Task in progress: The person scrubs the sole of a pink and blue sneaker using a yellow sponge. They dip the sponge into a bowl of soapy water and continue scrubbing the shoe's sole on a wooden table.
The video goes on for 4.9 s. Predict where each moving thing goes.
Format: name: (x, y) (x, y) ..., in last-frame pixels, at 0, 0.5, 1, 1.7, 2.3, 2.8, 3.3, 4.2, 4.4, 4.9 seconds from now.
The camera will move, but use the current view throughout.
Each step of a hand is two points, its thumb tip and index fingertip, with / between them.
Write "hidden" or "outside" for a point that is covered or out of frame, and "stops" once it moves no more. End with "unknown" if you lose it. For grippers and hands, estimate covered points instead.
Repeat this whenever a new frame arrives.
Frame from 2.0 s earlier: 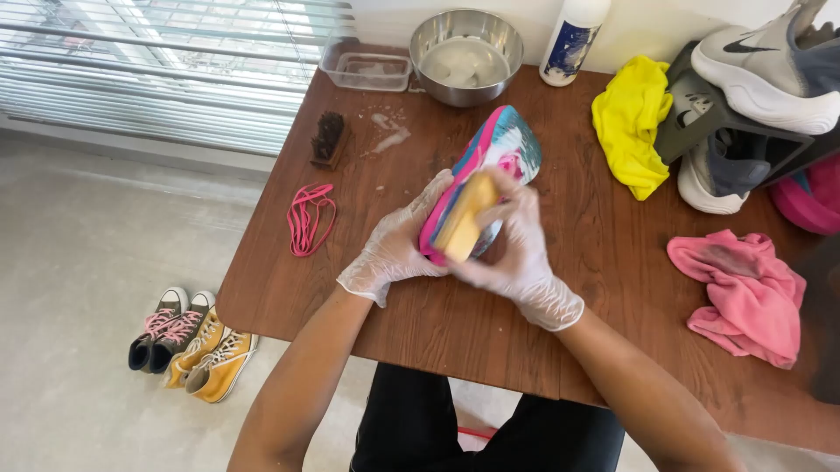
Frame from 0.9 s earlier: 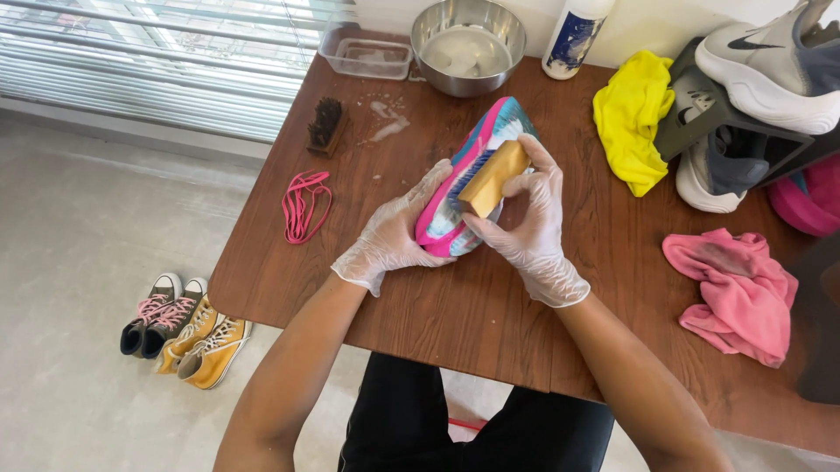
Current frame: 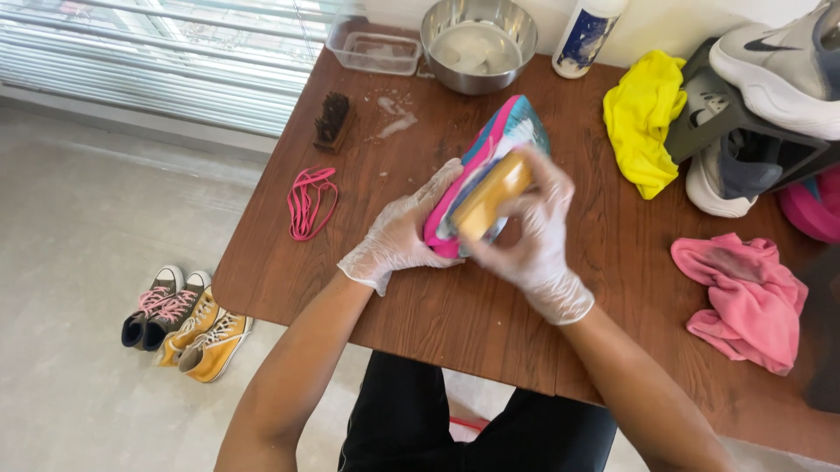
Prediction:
yellow wooden scrub brush with blue bristles: (490, 197) (449, 230) (472, 210) (486, 199) (476, 211) (500, 183) (509, 178) (521, 174) (459, 233) (466, 221)
left hand: (464, 270)/(461, 169) (458, 254)/(454, 169) (456, 269)/(450, 165) (463, 276)/(461, 172) (460, 272)/(455, 170) (459, 273)/(453, 170) (459, 271)/(456, 169) (460, 271)/(466, 178) (455, 261)/(460, 177) (453, 264)/(444, 159)
right hand: (456, 225)/(505, 209) (426, 270)/(456, 244) (450, 257)/(489, 229) (459, 242)/(500, 212) (449, 253)/(480, 201) (468, 213)/(503, 167) (478, 213)/(521, 191) (490, 213)/(532, 173) (437, 279)/(451, 241) (440, 265)/(451, 222)

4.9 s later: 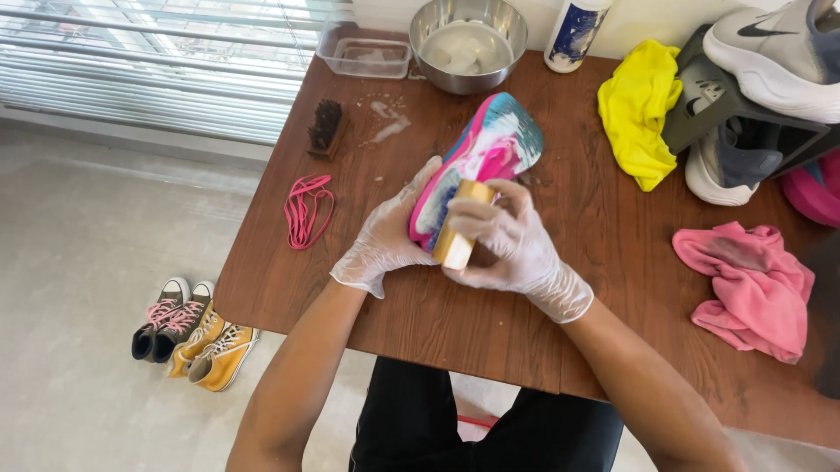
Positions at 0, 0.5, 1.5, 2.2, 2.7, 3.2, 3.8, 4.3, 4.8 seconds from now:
pink and blue sneaker: (474, 169) (468, 167) (459, 163) (460, 161) (460, 162) (457, 161) (456, 162) stops
yellow wooden scrub brush with blue bristles: (461, 224) (480, 211) (498, 193) (462, 221) (463, 222) (463, 225) (481, 204) (501, 189) (515, 178)
left hand: (450, 267)/(436, 163) (451, 260)/(430, 159) (450, 257)/(422, 155) (446, 258)/(423, 155) (446, 259)/(425, 156) (446, 254)/(420, 155) (452, 250)/(420, 149) (450, 250)/(418, 155) (447, 242)/(421, 160)
right hand: (437, 270)/(445, 226) (451, 248)/(471, 207) (466, 225)/(502, 187) (436, 266)/(456, 226) (437, 268)/(451, 213) (435, 269)/(446, 215) (452, 243)/(474, 184) (472, 216)/(502, 164) (491, 203)/(523, 158)

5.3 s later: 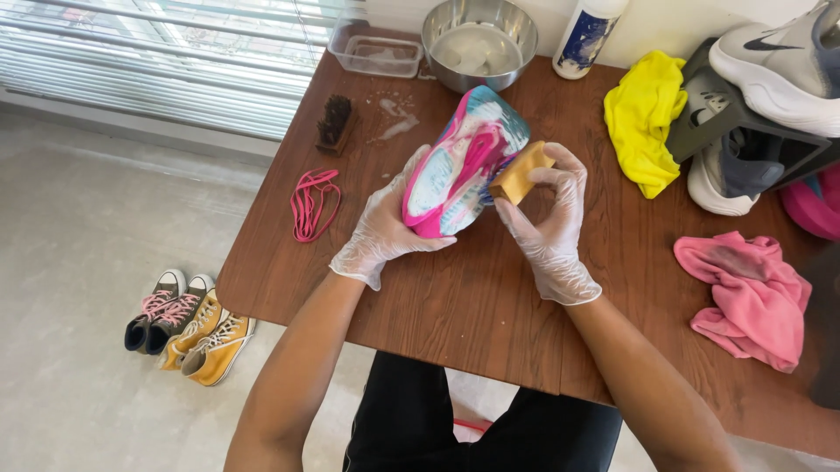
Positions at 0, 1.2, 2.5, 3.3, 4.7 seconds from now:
yellow wooden scrub brush with blue bristles: (520, 173) (495, 188) (486, 210) (495, 196) (509, 182)
right hand: (493, 205)/(533, 180) (464, 230)/(517, 169) (454, 245)/(498, 205) (461, 245)/(511, 193) (475, 219)/(524, 173)

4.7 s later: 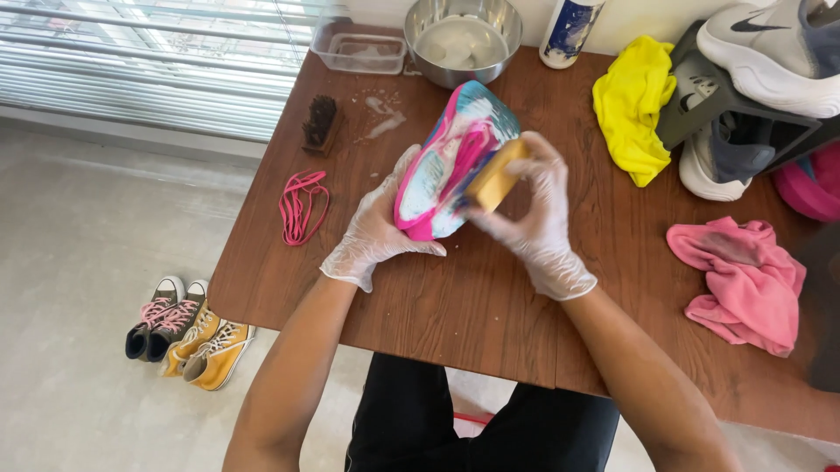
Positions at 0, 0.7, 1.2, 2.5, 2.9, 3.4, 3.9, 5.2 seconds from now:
yellow wooden scrub brush with blue bristles: (496, 177) (493, 182) (490, 186) (503, 172) (488, 186) (474, 200) (507, 168) (456, 219)
right hand: (463, 216)/(510, 167) (458, 221)/(508, 180) (455, 224)/(504, 184) (481, 200)/(523, 174) (460, 226)/(502, 186) (449, 248)/(489, 199) (476, 199)/(521, 172) (434, 267)/(463, 224)

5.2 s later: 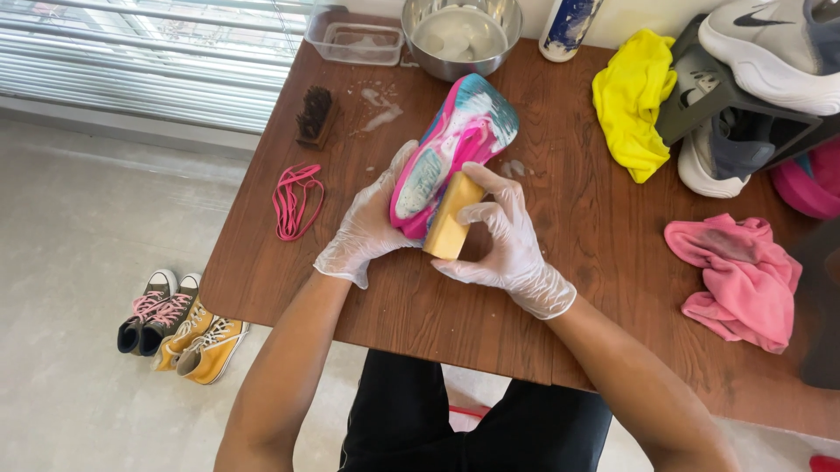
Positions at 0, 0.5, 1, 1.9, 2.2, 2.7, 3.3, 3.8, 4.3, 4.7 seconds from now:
yellow wooden scrub brush with blue bristles: (454, 215) (497, 173) (496, 176) (494, 175) (468, 202) (508, 168) (483, 178) (461, 199) (473, 186) (461, 202)
left hand: (439, 249)/(414, 147) (443, 254)/(414, 142) (443, 255)/(414, 144) (442, 253)/(413, 143) (441, 252)/(412, 146) (447, 264)/(426, 152) (449, 253)/(434, 154) (446, 249)/(432, 154) (446, 252)/(434, 157) (449, 254)/(436, 161)
right hand: (432, 264)/(462, 220) (470, 204)/(508, 177) (497, 200)/(509, 176) (480, 210)/(502, 176) (443, 246)/(475, 196) (483, 210)/(531, 190) (460, 219)/(501, 198) (447, 252)/(481, 215) (453, 232)/(497, 205) (443, 251)/(476, 220)

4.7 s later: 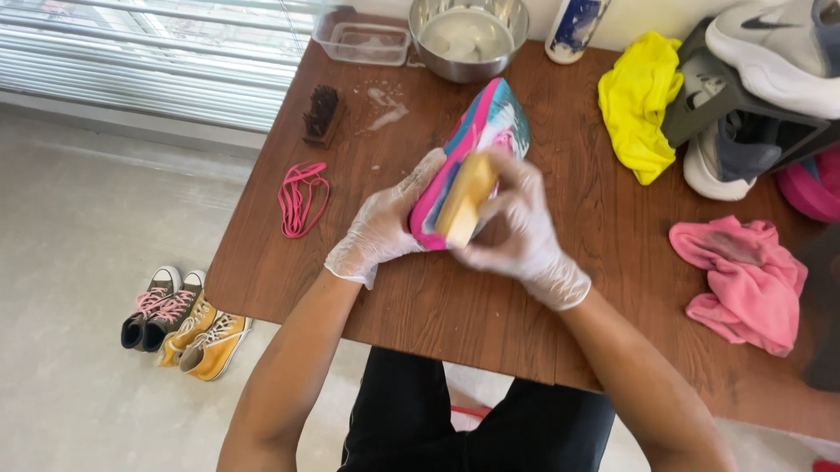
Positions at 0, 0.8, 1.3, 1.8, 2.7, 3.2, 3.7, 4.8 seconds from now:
pink and blue sneaker: (470, 161) (456, 153) (456, 152) (453, 149) (458, 152) (458, 154) (458, 151) (455, 148)
yellow wooden scrub brush with blue bristles: (466, 199) (555, 141) (535, 154) (530, 156) (480, 183) (484, 182) (511, 164) (493, 182)
left hand: (452, 251)/(441, 158) (448, 238)/(418, 143) (449, 235)/(418, 141) (448, 234)/(415, 141) (450, 232)/(418, 145) (450, 236)/(420, 145) (450, 235)/(418, 141) (457, 227)/(417, 137)
right hand: (447, 248)/(480, 217) (522, 169)/(577, 156) (509, 177)/(554, 159) (500, 193)/(550, 173) (449, 219)/(499, 191) (456, 223)/(502, 190) (481, 196)/(528, 173) (466, 224)/(512, 193)

